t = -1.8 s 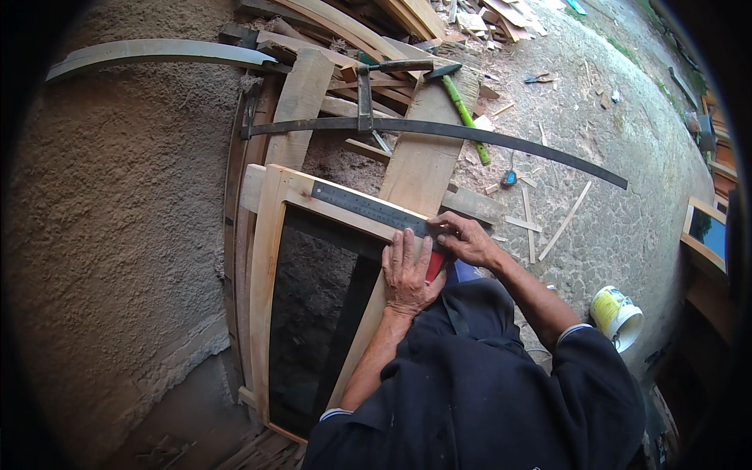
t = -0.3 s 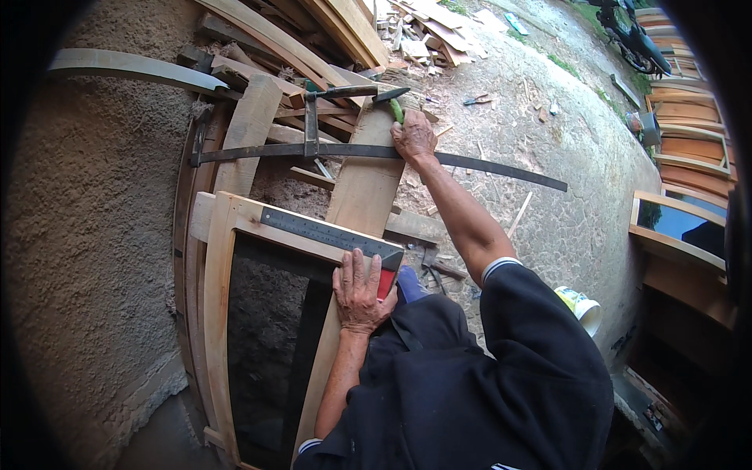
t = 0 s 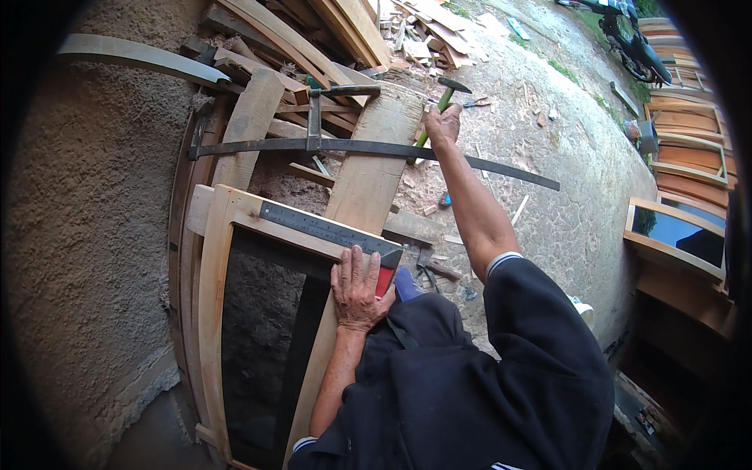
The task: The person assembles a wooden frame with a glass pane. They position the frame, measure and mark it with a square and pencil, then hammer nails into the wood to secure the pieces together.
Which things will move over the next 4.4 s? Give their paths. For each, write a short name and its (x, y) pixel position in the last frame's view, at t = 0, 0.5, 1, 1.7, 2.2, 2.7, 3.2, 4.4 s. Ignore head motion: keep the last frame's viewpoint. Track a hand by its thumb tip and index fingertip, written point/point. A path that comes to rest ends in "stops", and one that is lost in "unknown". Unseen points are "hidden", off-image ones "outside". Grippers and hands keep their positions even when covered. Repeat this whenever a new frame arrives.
hammer with green handle: (436, 117) (446, 145) (399, 223) (380, 212) (381, 208) (390, 220) (377, 214) (388, 179)
right hand: (432, 105)/(447, 109) (441, 144)/(435, 122) (403, 225)/(391, 211) (385, 214)/(373, 202) (384, 211)/(372, 196) (392, 224)/(380, 209) (380, 212)/(370, 197) (369, 229)/(362, 218)

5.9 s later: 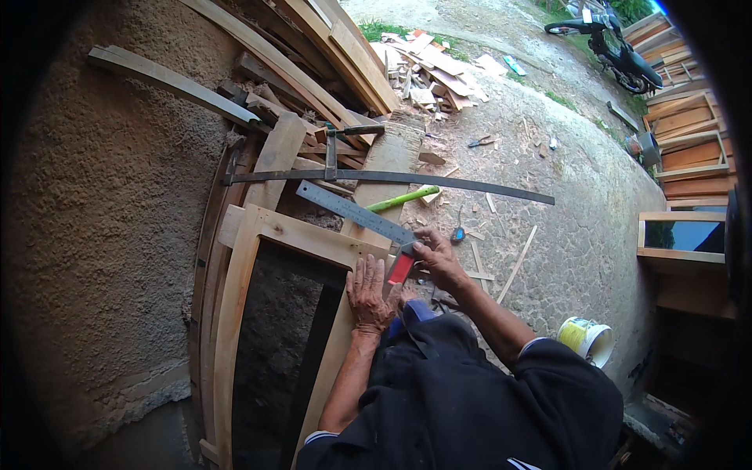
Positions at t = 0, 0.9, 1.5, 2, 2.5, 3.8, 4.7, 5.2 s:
try square with red handle: (367, 219) (434, 261) (433, 240) stops
long metal bar clamp: (388, 176) (388, 176) (388, 176) (387, 182) (362, 173) (365, 296) (375, 306) (384, 310)
wooden frame with glass pane: (288, 343) (270, 340) (274, 334) (286, 340) (276, 353) (284, 362) stops
left hand: (399, 285)/(377, 261) (373, 310)/(357, 284) (374, 311)/(363, 286) (384, 296)/(374, 271) (387, 283)/(374, 262) (359, 283)/(374, 279) (379, 299)/(384, 293) (375, 303)/(392, 299)
right hand: (415, 244)/(413, 234) (424, 281)/(430, 279) (436, 257)/(440, 249) (453, 182)/(469, 189) (472, 185)/(493, 191) (459, 345)/(467, 338) (433, 340)/(445, 333) (432, 341)/(442, 335)

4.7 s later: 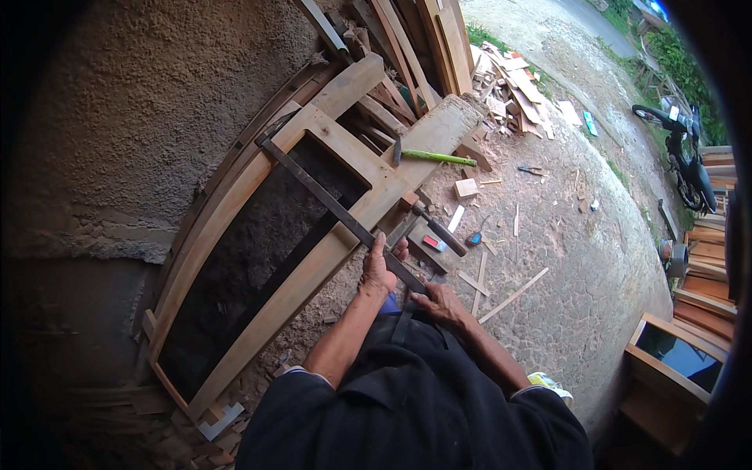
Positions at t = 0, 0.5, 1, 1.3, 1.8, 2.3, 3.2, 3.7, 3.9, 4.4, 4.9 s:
long metal bar clamp: (374, 243) (380, 254) (382, 260) (387, 258) (393, 269) (394, 278) (396, 276) (391, 274) stops
left hand: (381, 232)/(388, 234) (375, 237)/(392, 245) (371, 253)/(386, 250) (376, 230)/(398, 229) (382, 242)/(397, 233) (390, 246)/(399, 232) (392, 258)/(406, 272) (396, 255)/(400, 268) (387, 248)/(390, 261) (382, 247)/(389, 266) (381, 247)/(388, 265)
right hand: (412, 296)/(425, 299) (411, 297)/(421, 301) (413, 300)/(424, 304) (419, 300)/(430, 303) (423, 308)/(434, 312) (423, 317)/(432, 323) (423, 321)/(431, 324) (420, 319)/(427, 322) (420, 320)/(429, 324) (471, 281)/(458, 282) (461, 280)/(461, 270)

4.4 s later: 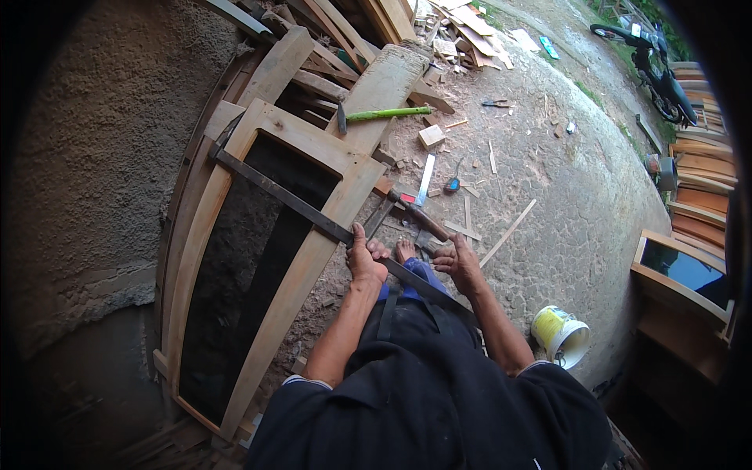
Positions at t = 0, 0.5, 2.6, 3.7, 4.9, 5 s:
wooden frame with glass pane: (247, 258) (247, 258) (247, 258) (247, 258) (275, 236) (277, 239)
left hand: (351, 223)/(363, 241) (350, 224)/(363, 240) (351, 228)/(363, 242) (416, 205)/(395, 189) (271, 92)/(268, 109) (271, 93)/(266, 113)
right hand: (455, 236)/(443, 239) (443, 238)/(442, 226) (451, 226)/(440, 235) (422, 228)/(427, 207) (420, 227)/(428, 209) (423, 230)/(431, 220)

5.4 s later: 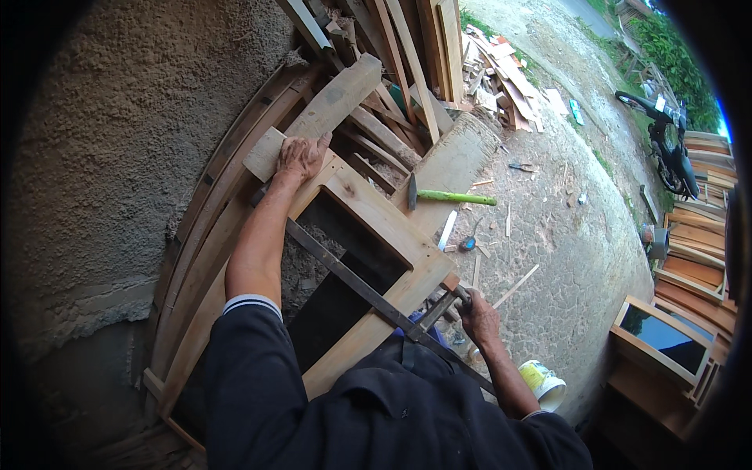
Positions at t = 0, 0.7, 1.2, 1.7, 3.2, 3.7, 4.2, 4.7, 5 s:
wooden frame with glass pane: (305, 291) (296, 307) (287, 298) stops
left hand: (329, 133)/(312, 151) (328, 136)/(318, 128) (456, 285)/(436, 275) stops
right hand: (456, 306)/(467, 299) (460, 308)/(465, 299) (449, 305)/(462, 293) (448, 310)/(449, 301) (454, 310)/(455, 303) (454, 315)/(457, 311) (458, 315)/(459, 312) (458, 321)/(463, 319) (458, 308)/(463, 305)

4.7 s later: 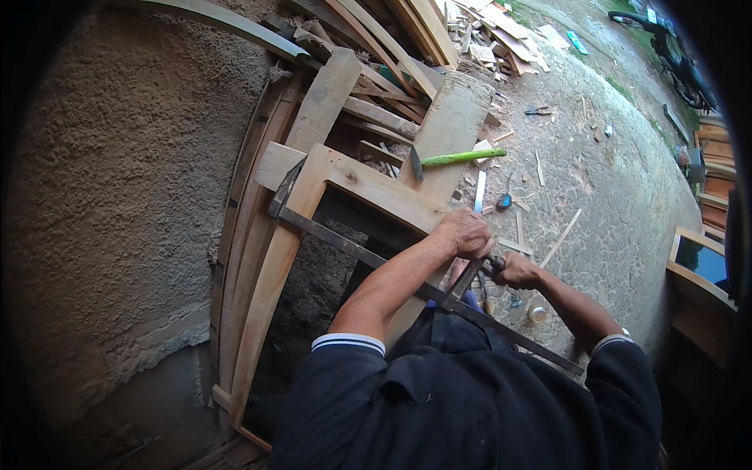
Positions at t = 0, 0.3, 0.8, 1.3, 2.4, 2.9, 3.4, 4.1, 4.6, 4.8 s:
long metal bar clamp: (434, 294) (432, 293) (434, 293) (434, 294) (469, 307) (469, 307) (469, 307) (469, 307) (469, 307) hidden
wooden frame with glass pane: (322, 294) (322, 294) (322, 294) (322, 294) (326, 284) (323, 275) (386, 368) (386, 368) hidden hidden
left hand: (489, 245)/(472, 243) (483, 246)/(470, 241) (489, 245)/(473, 243) (482, 229)/(482, 208) (325, 167)/(301, 151) (319, 164)/(305, 153) (434, 318)/(430, 294) (493, 394)/(486, 385) (489, 399)/(483, 393) (486, 402)/(481, 395)
right hand: (497, 284)/(502, 280) (494, 270)/(500, 265) (495, 280)/(500, 279) (488, 274)/(492, 244) (545, 294)/(549, 279) (553, 376)/(560, 366) (505, 373)/(506, 365) (519, 344)/(521, 341) (515, 303)/(520, 296) (517, 300)/(521, 293)

